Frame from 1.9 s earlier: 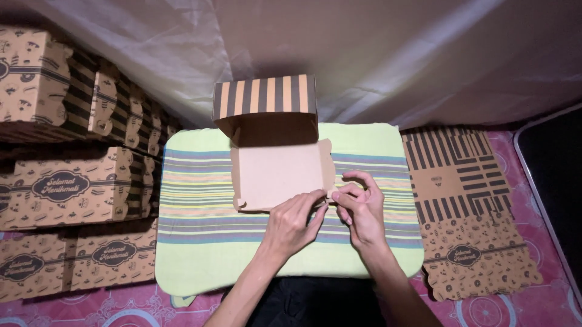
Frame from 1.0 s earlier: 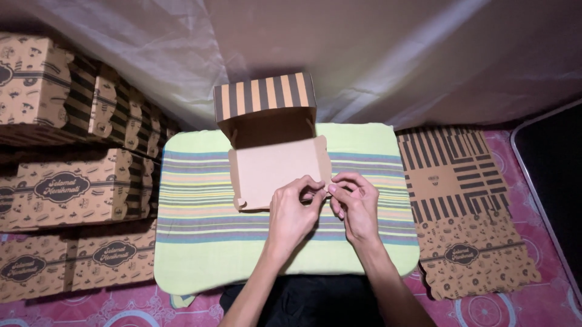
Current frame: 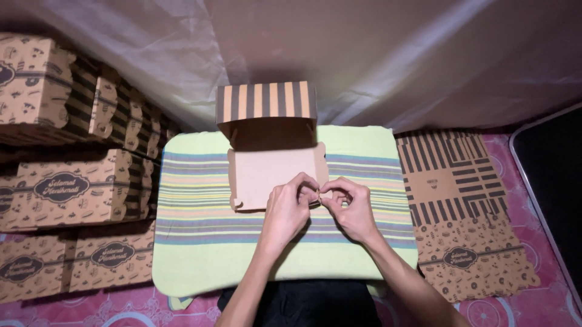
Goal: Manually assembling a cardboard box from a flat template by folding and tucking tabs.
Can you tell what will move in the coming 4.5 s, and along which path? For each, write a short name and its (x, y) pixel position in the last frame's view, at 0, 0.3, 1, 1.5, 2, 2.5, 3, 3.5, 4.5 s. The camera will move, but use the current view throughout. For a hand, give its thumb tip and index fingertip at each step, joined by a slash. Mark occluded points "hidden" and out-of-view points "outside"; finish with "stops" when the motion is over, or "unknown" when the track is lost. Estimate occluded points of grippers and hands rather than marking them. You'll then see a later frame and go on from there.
left hand: (311, 197)/(316, 192) (315, 197)/(316, 198) (313, 197)/(316, 196) (313, 198)/(316, 175) (315, 197)/(316, 178) (319, 199)/(319, 178) (321, 196)/(319, 173) (322, 196)/(319, 169) (322, 203)/(323, 179)
right hand: (322, 201)/(320, 192) (324, 201)/(322, 191) (326, 201)/(321, 192) (326, 201)/(321, 193) (327, 201)/(323, 193) (329, 196)/(325, 192) (333, 193)/(329, 187) (328, 194)/(322, 182) (327, 206)/(314, 194)

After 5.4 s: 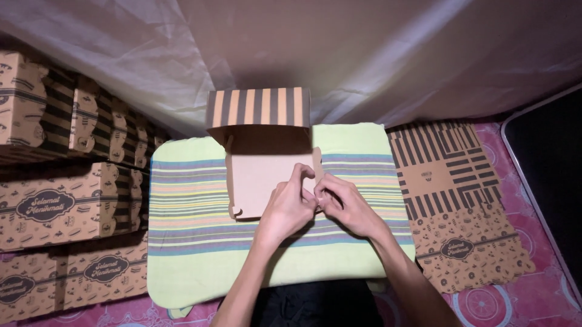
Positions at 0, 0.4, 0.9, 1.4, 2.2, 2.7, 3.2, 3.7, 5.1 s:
printed brown cardboard box: (266, 153) (263, 159) (263, 157) (263, 156) (274, 153) (267, 177) (270, 186) (272, 189) (281, 205)
left hand: (311, 202)/(313, 178) (315, 206)/(316, 186) (310, 203)/(312, 188) (260, 197)/(265, 187) (303, 222)/(297, 201) (313, 199)/(315, 184) (319, 185)/(320, 182) (319, 173)/(312, 191) (226, 204)/(232, 186)
right hand: (319, 203)/(318, 201) (322, 207)/(319, 199) (321, 208)/(315, 196) (322, 212)/(323, 208) (302, 237)/(347, 163) (314, 202)/(324, 154) (337, 187)/(358, 159) (338, 177)/(342, 153) (343, 200)/(312, 182)

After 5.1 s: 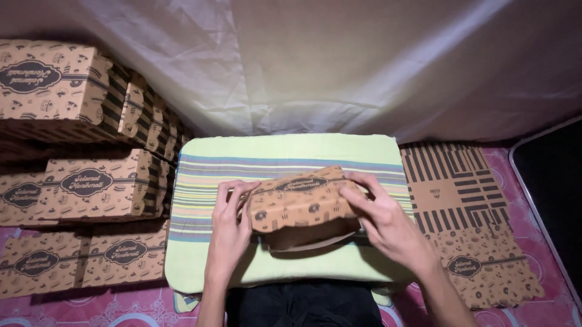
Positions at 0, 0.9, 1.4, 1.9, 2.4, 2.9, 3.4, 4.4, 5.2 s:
printed brown cardboard box: (303, 207) (306, 213) (312, 204) (312, 203) (313, 201) (312, 197) (317, 194) stops
left hand: (250, 201)/(258, 185) (268, 257)/(266, 225) (271, 247)/(275, 227) (280, 247)/(273, 225) (287, 248)/(274, 224) (285, 241)/(277, 223) (288, 239)/(281, 218) (288, 233)/(280, 213) (288, 230)/(282, 210)
right hand: (362, 208)/(336, 188) (364, 241)/(339, 215) (364, 232)/(350, 211) (363, 234)/(355, 207) (367, 231)/(355, 206) (367, 224)/(354, 200) (372, 223)/(375, 186) (351, 223)/(355, 193) (348, 223)/(358, 193)

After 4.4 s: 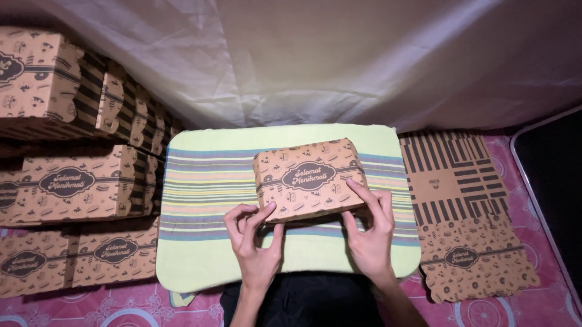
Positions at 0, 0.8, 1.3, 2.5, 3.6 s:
left hand: (281, 226)/(271, 205) (281, 223)/(273, 203) (267, 234)/(274, 206) (309, 146)/(302, 154) (281, 141)/(270, 127)
right hand: (346, 214)/(349, 183) (343, 213)/(353, 183) (352, 218)/(350, 190) (332, 154)/(328, 143) (335, 151)/(330, 144)

